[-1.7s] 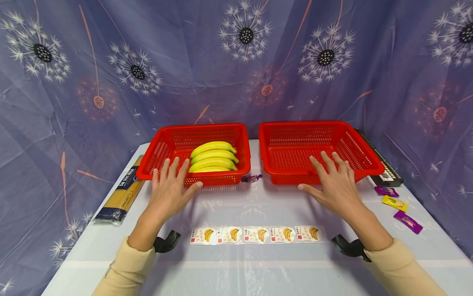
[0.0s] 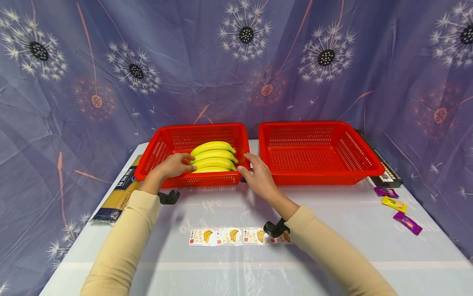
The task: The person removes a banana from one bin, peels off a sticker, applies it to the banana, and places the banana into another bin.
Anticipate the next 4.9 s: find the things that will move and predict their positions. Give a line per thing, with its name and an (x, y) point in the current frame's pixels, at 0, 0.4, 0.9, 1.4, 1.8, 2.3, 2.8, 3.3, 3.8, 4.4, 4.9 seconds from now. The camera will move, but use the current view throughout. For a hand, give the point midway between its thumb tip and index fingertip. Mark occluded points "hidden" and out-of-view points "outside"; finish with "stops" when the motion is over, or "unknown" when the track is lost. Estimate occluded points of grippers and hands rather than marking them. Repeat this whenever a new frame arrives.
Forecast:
yellow banana: (212, 169) (212, 169) (212, 169) (212, 169) (211, 167) (207, 162) (190, 153) (214, 199) (238, 203) (248, 201) (245, 201)
left hand: (194, 164) (195, 169) (196, 171) (198, 171) (203, 167) (197, 161) (176, 155) (200, 200) (226, 204) (236, 203) (234, 201)
right hand: (242, 161) (241, 162) (240, 162) (239, 163) (239, 164) (238, 166) (238, 165) (239, 165) (238, 165) (238, 165) (248, 178)

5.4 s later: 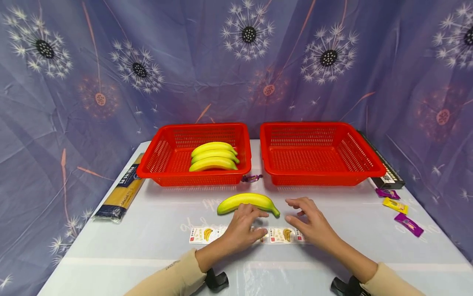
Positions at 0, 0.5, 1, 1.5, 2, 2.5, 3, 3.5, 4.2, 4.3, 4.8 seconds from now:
white sticker with banana picture: (301, 236) (301, 236) (301, 236) (307, 234) (306, 234) (307, 235) (310, 223) (279, 209) (250, 199) stops
left hand: (268, 227) (290, 238) (293, 238) (293, 238) (293, 238) (293, 239) (292, 237) (263, 215) (242, 203) stops
right hand: (287, 213) (309, 234) (315, 237) (314, 238) (315, 239) (316, 238) (317, 224) (285, 210) (255, 201) stops

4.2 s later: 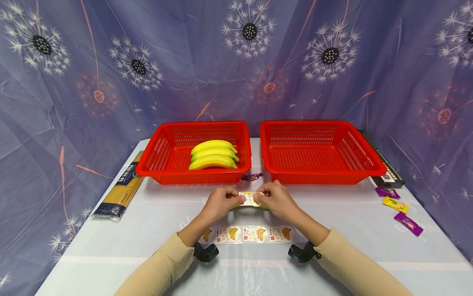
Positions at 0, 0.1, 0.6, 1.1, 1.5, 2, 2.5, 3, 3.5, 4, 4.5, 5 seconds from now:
left hand: (242, 202) (241, 202) (239, 202) (238, 201) (238, 200) (235, 196) (241, 200) (240, 199) stops

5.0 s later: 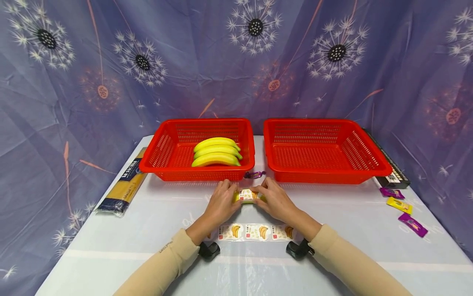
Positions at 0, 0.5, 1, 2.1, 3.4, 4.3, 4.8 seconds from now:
yellow banana: (248, 197) (249, 197) (250, 196) (251, 197) (251, 198) (279, 165) (309, 148)
white sticker with banana picture: (248, 195) (249, 195) (250, 196) (252, 196) (251, 197) (276, 165) (306, 146)
left hand: (240, 198) (240, 199) (240, 199) (233, 202) (232, 202) (255, 173) (286, 151)
right hand: (252, 197) (253, 197) (256, 198) (269, 201) (338, 174) stops

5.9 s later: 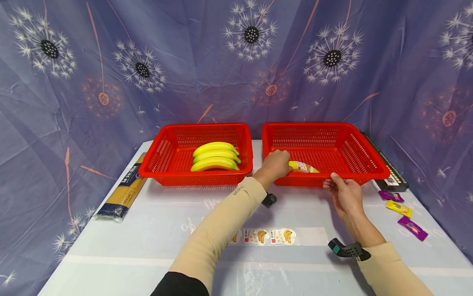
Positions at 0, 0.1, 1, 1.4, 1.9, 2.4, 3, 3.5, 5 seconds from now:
yellow banana: (214, 163) (214, 163) (214, 163) (214, 163) (214, 163) (214, 163) (215, 163) (217, 160) (218, 199)
left hand: (291, 169) (291, 169) (276, 160) (231, 155) (198, 152) (197, 158) (200, 162) (204, 158) (197, 204)
right hand: (333, 176) (333, 176) (319, 184) (280, 186) (249, 172) (245, 162) stops

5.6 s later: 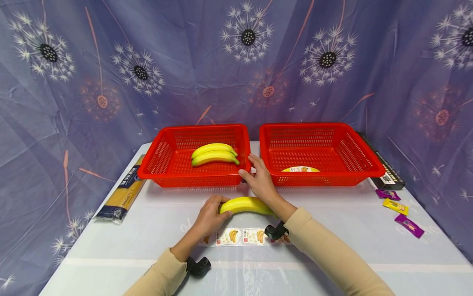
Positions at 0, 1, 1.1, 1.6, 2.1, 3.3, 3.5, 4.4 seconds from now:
white sticker with banana picture: (281, 239) (281, 239) (281, 239) (281, 239) (280, 235) (279, 237) (279, 237) (278, 218)
left hand: (230, 209) (252, 219) (258, 225) (265, 238) stops
right hand: (244, 164) (266, 193) (272, 202) (286, 234) (285, 238) (286, 239) (288, 240) (286, 223)

